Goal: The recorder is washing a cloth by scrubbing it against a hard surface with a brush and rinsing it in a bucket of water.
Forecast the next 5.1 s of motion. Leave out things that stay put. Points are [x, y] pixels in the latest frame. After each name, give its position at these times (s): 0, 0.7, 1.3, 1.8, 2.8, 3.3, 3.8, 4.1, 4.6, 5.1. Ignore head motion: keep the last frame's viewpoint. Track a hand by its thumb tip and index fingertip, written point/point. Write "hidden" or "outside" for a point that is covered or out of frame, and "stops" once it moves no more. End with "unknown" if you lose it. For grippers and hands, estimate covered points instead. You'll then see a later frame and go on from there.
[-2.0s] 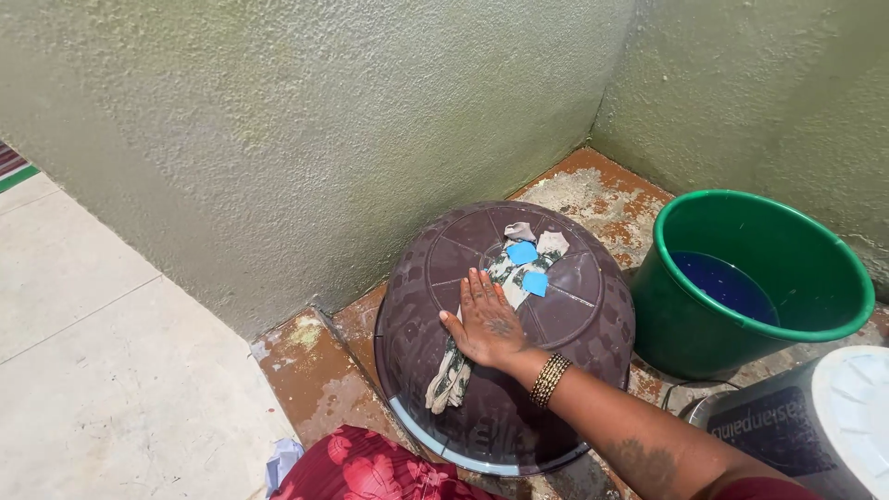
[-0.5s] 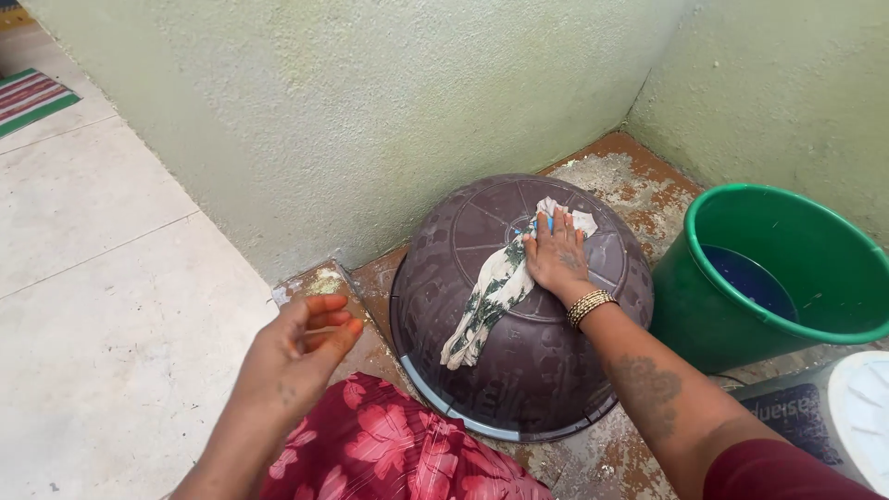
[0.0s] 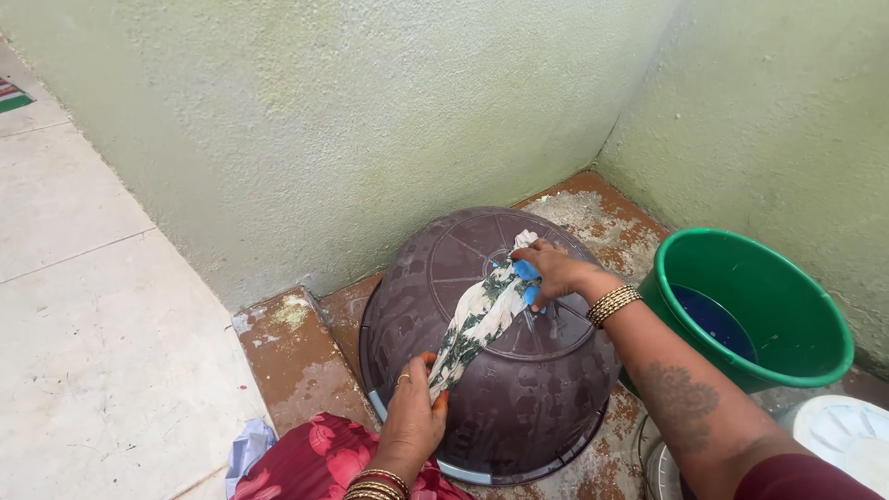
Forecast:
cream cloth garment with green print: [483, 308] [488, 305] [482, 318] [473, 324] [469, 341] [469, 339] [463, 328] [461, 331] [470, 320] [552, 248]
blue soap bar: [525, 269] [572, 259] [571, 302] [553, 296] [519, 284] [501, 298] [481, 315] [492, 320] [554, 311] [580, 261]
thin blue soap piece: [533, 296] [533, 296] [572, 313] hidden hidden hidden hidden hidden hidden hidden
left hand: [444, 396]/[428, 358] [438, 391]/[447, 385] [418, 383]/[425, 378] [428, 393]/[429, 389] [427, 394]/[423, 389] [424, 392]/[419, 391] [408, 388]/[413, 386] [403, 386]/[408, 384] [399, 352]/[403, 338] [560, 344]/[566, 345]
right hand: [539, 312]/[512, 255] [582, 262]/[585, 248] [561, 291]/[575, 284] [508, 292]/[502, 280] [462, 285]/[485, 255] [469, 272]/[490, 243] [464, 321]/[477, 291] [480, 330]/[477, 307] [537, 287]/[544, 287] [561, 233]/[543, 222]

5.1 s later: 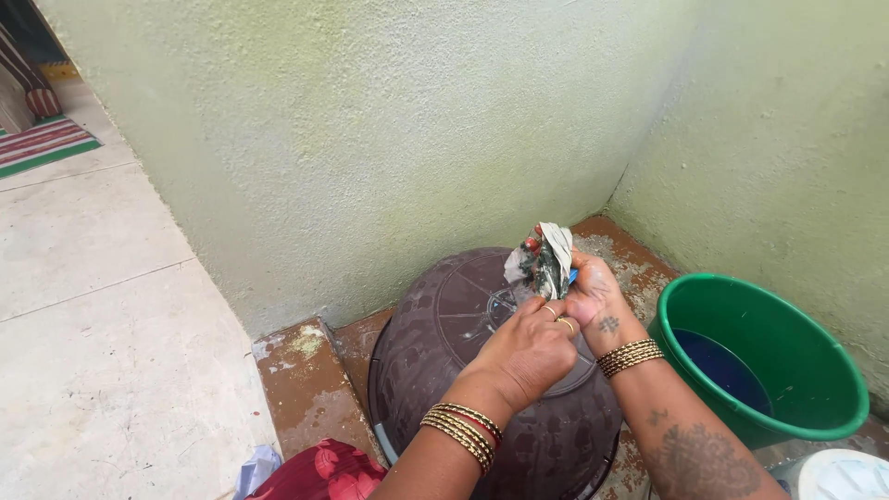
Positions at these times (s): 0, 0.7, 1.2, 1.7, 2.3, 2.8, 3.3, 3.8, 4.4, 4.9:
cream cloth garment with green print: [543, 261] [498, 334] [494, 334] [488, 343] [494, 336] [497, 321] [507, 308] [510, 291] [545, 316] [489, 295]
blue soap bar: [571, 275] [506, 318] [501, 338] [496, 327] [503, 336] [495, 359] [533, 329] [605, 271] [719, 306] hidden
left hand: [547, 352]/[553, 353] [480, 438]/[482, 440] [469, 464]/[466, 462] [467, 457]/[466, 458] [457, 453]/[459, 459] [453, 443]/[462, 444] [500, 312]/[496, 290] [527, 263]/[531, 225] [466, 284]/[456, 232] [503, 385]/[500, 339]
right hand: [554, 249]/[537, 237] [480, 270]/[494, 243] [482, 260]/[495, 235] [475, 273]/[490, 246] [484, 257]/[505, 234] [496, 364]/[490, 340] [502, 339]/[497, 310] [560, 261]/[547, 251] [698, 272]/[680, 266] [525, 275]/[523, 263]

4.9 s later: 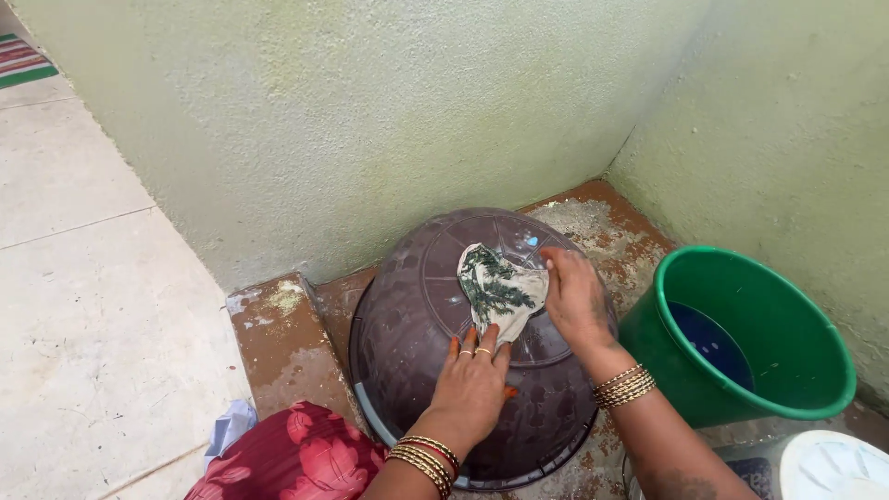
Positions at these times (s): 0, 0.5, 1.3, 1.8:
cream cloth garment with green print: [500, 292] [513, 294] [508, 287] [518, 299]
green plastic bucket: [740, 340] [740, 340] [740, 340] [760, 347]
left hand: [510, 388]/[509, 338] [493, 397]/[506, 355] [487, 386]/[506, 346] [494, 379]/[512, 353]
right hand: [539, 272]/[538, 259] [486, 309]/[481, 283] [556, 298]/[548, 282] [693, 362]/[707, 361]

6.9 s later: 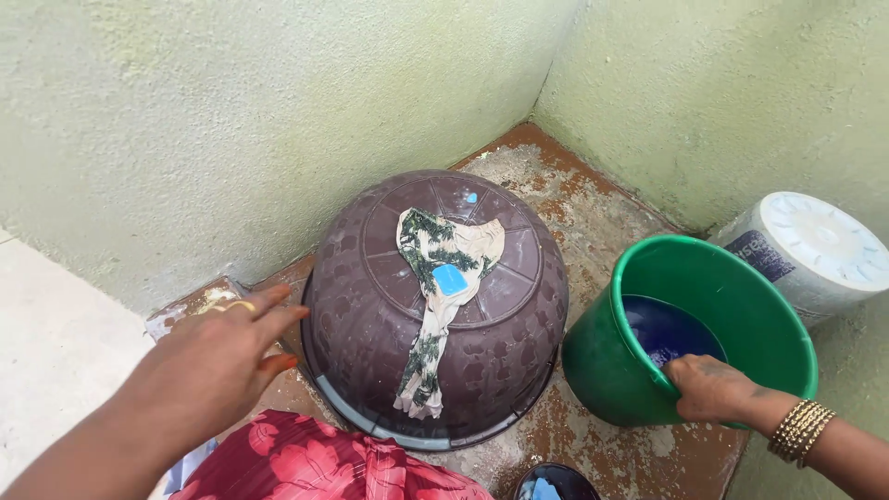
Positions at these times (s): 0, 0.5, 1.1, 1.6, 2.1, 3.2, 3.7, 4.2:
cream cloth garment with green print: [442, 278] [442, 278] [442, 278] [413, 256] [407, 255] [399, 243] [405, 252] [391, 236]
blue soap bar: [449, 279] [449, 279] [449, 279] hidden hidden [414, 248] [426, 247] [418, 239]
green plastic bucket: [694, 331] [615, 327] stops
left hand: [282, 376]/[295, 320] [463, 298]/[439, 259] [463, 301]/[437, 258] [422, 307]/[383, 271] [414, 306]/[379, 269] [414, 313]/[384, 271] [417, 305]/[385, 269] [411, 325]/[393, 283]
right hand: [687, 396]/[677, 390] [600, 333]/[593, 347] [636, 252]/[638, 258] [391, 240]/[395, 206] [368, 238]/[367, 206] [410, 243]/[421, 212] [420, 218]/[435, 191] [417, 263]/[419, 222]

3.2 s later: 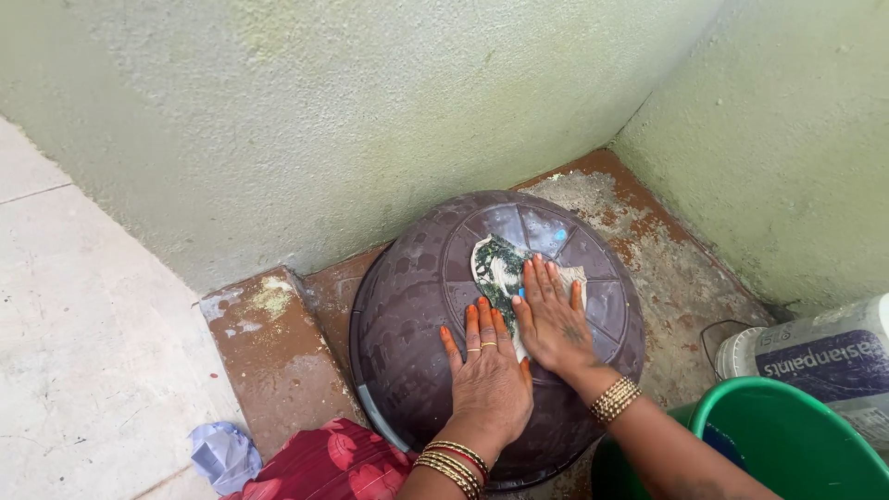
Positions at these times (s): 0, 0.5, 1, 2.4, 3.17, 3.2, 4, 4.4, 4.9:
cream cloth garment with green print: [514, 289] [516, 297] [510, 278] [625, 325] [532, 333] [535, 337] [537, 335] [541, 314] [537, 313]
blue soap bar: [524, 294] [535, 294] [536, 287] [695, 243] [538, 319] [541, 322] [541, 320] [546, 328] [546, 328]
left hand: [521, 373]/[492, 315] [523, 364]/[492, 313] [512, 383]/[503, 333] [620, 353]/[605, 329] [499, 385]/[485, 381] [500, 384]/[485, 381] [502, 382]/[489, 374] [498, 383]/[484, 373] [492, 384]/[481, 375]
right hand: [518, 286]/[532, 251] [531, 259]/[550, 231] [522, 310]/[531, 263] [685, 207]/[688, 216] [534, 249]/[560, 225] [532, 254]/[560, 230] [526, 253]/[551, 225] [563, 288]/[587, 264] [551, 265]/[571, 235]

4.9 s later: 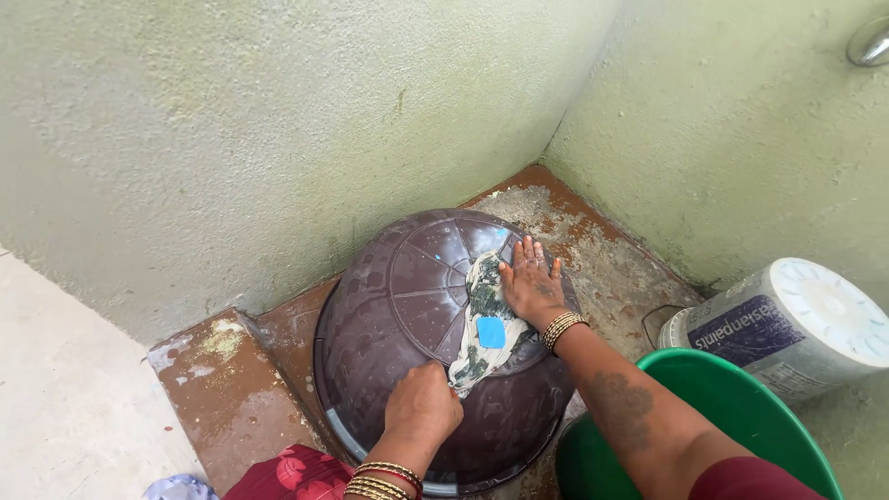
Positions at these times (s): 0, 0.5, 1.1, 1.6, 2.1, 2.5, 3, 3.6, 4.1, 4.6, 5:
cream cloth garment with green print: [489, 319] [489, 334] [508, 307] [504, 328] [563, 269] [472, 325] [469, 343] [465, 340] [468, 331] [464, 329] [467, 339]
blue soap bar: [490, 332] [496, 324] [511, 345] [528, 368] [662, 220] [552, 278] [489, 311] [484, 318] [500, 307] [517, 294] [530, 285]
left hand: [451, 392]/[441, 385] [452, 388]/[451, 374] [448, 392]/[437, 394] [466, 364]/[477, 365] [482, 347]/[445, 302] [442, 362]/[449, 378] [439, 395]/[438, 393] [435, 399]/[441, 380] [438, 398]/[443, 381] [433, 396]/[434, 370] [430, 388]/[431, 364]
right hand: [498, 272]/[515, 242] [474, 273]/[497, 244] [479, 346]/[486, 312] [515, 365]/[506, 329] [608, 212]/[597, 186] [542, 243]/[559, 244] [476, 247]/[493, 221] [459, 268]/[478, 243] [456, 305]/[476, 273] [462, 317]/[481, 282] [513, 289]/[510, 272]

